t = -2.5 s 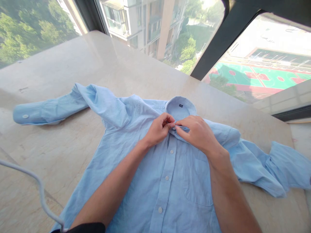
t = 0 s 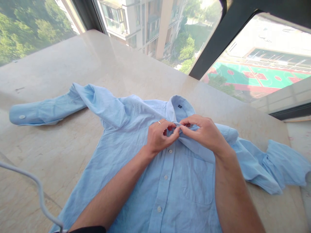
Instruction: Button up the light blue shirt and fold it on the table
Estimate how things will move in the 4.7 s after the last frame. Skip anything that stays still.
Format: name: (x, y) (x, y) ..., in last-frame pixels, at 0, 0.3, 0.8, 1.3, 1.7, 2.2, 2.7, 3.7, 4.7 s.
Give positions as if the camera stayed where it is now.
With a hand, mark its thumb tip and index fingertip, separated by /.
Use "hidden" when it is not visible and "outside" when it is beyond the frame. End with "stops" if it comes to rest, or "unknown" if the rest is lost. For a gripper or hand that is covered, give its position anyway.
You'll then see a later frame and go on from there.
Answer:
light blue button-up shirt: (166, 177) (165, 177) (165, 177) (165, 176) (165, 177) (165, 176) (166, 167) (162, 155) (158, 147)
left hand: (177, 129)/(175, 130) (165, 124)/(173, 115) (167, 121)/(171, 122) (169, 113)/(167, 112) (165, 113)/(167, 107) (168, 121)/(168, 103) (171, 125)/(163, 110) (141, 111)/(135, 115) (98, 65)/(90, 76)
right hand: (181, 126)/(179, 129) (182, 129)/(178, 125) (189, 120)/(189, 125) (193, 117)/(190, 120) (189, 113)/(189, 109) (174, 119)/(172, 117) (179, 112)/(179, 116) (196, 102)/(192, 104) (215, 115)/(218, 116)

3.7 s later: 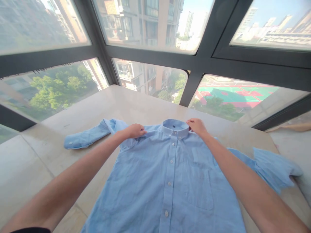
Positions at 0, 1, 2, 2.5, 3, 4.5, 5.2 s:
light blue button-up shirt: (170, 178) (165, 170) (162, 171) (163, 172) (161, 176) stops
left hand: (147, 133)/(143, 136) (122, 108)/(115, 113) (151, 113)/(149, 114) (162, 119)/(160, 115) (159, 118)/(158, 114) outside/(104, 206) (128, 207)/(120, 186)
right hand: (187, 123)/(185, 125) (204, 131)/(208, 132) (190, 126)/(189, 125) (188, 124)/(186, 120) (188, 125)/(188, 121) (178, 187)/(179, 170) (203, 188)/(200, 172)

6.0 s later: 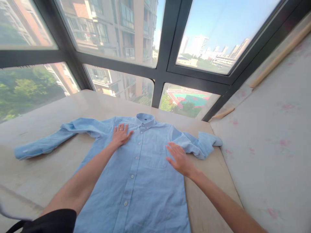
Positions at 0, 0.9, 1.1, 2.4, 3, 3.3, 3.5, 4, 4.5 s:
light blue button-up shirt: (134, 170) (134, 170) (134, 170) (127, 160) (125, 160) (129, 160) (128, 162) (127, 166) (128, 166)
left hand: (132, 131)/(126, 125) (129, 124)/(125, 119) (137, 123)/(138, 116) (179, 137)/(172, 128) (180, 136)/(172, 127) (178, 131)/(171, 124) (179, 135)/(171, 126) (181, 157)/(171, 142) (176, 143)/(176, 149)
right hand: (168, 157)/(166, 146) (164, 149)/(159, 141) (200, 138)/(196, 131) (231, 182)/(221, 170) (221, 165)/(219, 167) (243, 152)/(244, 157) (242, 147)/(245, 149) (243, 122)/(256, 123) (256, 143)/(258, 147)

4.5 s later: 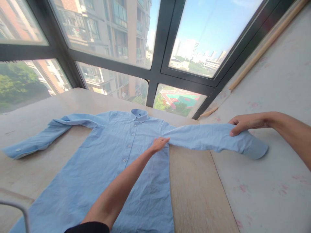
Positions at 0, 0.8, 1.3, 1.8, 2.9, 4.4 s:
light blue button-up shirt: (124, 161) (127, 158) (128, 159) (126, 163) (119, 175) (119, 175)
left hand: (169, 138)/(168, 144) (178, 142)/(175, 135) (182, 142)/(178, 135) (130, 140)/(144, 145) (103, 163)/(90, 157) (103, 158)/(103, 149)
right hand: (231, 134)/(231, 137) (233, 145)/(234, 145) (210, 141)/(207, 143) (147, 146)/(147, 150) (164, 151)/(161, 147) (140, 143)/(142, 134)

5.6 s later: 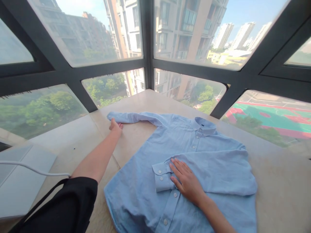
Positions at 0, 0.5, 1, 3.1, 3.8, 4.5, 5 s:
light blue button-up shirt: (185, 173) (185, 173) (185, 171) (185, 170) (183, 170) (185, 178) (193, 191)
left hand: (113, 118)/(116, 121) (123, 112)/(122, 113) (113, 109)/(108, 108) (94, 121)/(95, 126) (101, 117)/(99, 115) (144, 81)/(145, 76) (229, 125)/(234, 126)
right hand: (173, 177)/(168, 165) (173, 178)/(168, 165) (173, 179)/(169, 165) (175, 179)/(171, 167) (174, 178)/(171, 167) (174, 176)/(169, 166) (194, 167)/(191, 160)

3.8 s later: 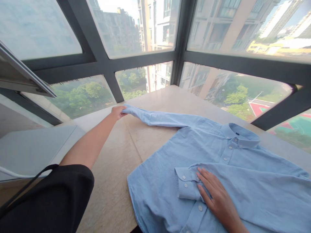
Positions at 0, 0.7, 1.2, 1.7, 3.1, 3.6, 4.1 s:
light blue button-up shirt: (212, 181) (215, 185) (231, 207) (222, 203) (213, 189) (206, 185) (212, 190)
left hand: (128, 108)/(126, 106) (180, 74)/(182, 69) outside outside (200, 128)/(197, 124) unknown
right hand: (199, 187)/(195, 173) (198, 184)/(193, 172) (229, 184)/(224, 173) (285, 226)/(264, 227) outside outside outside

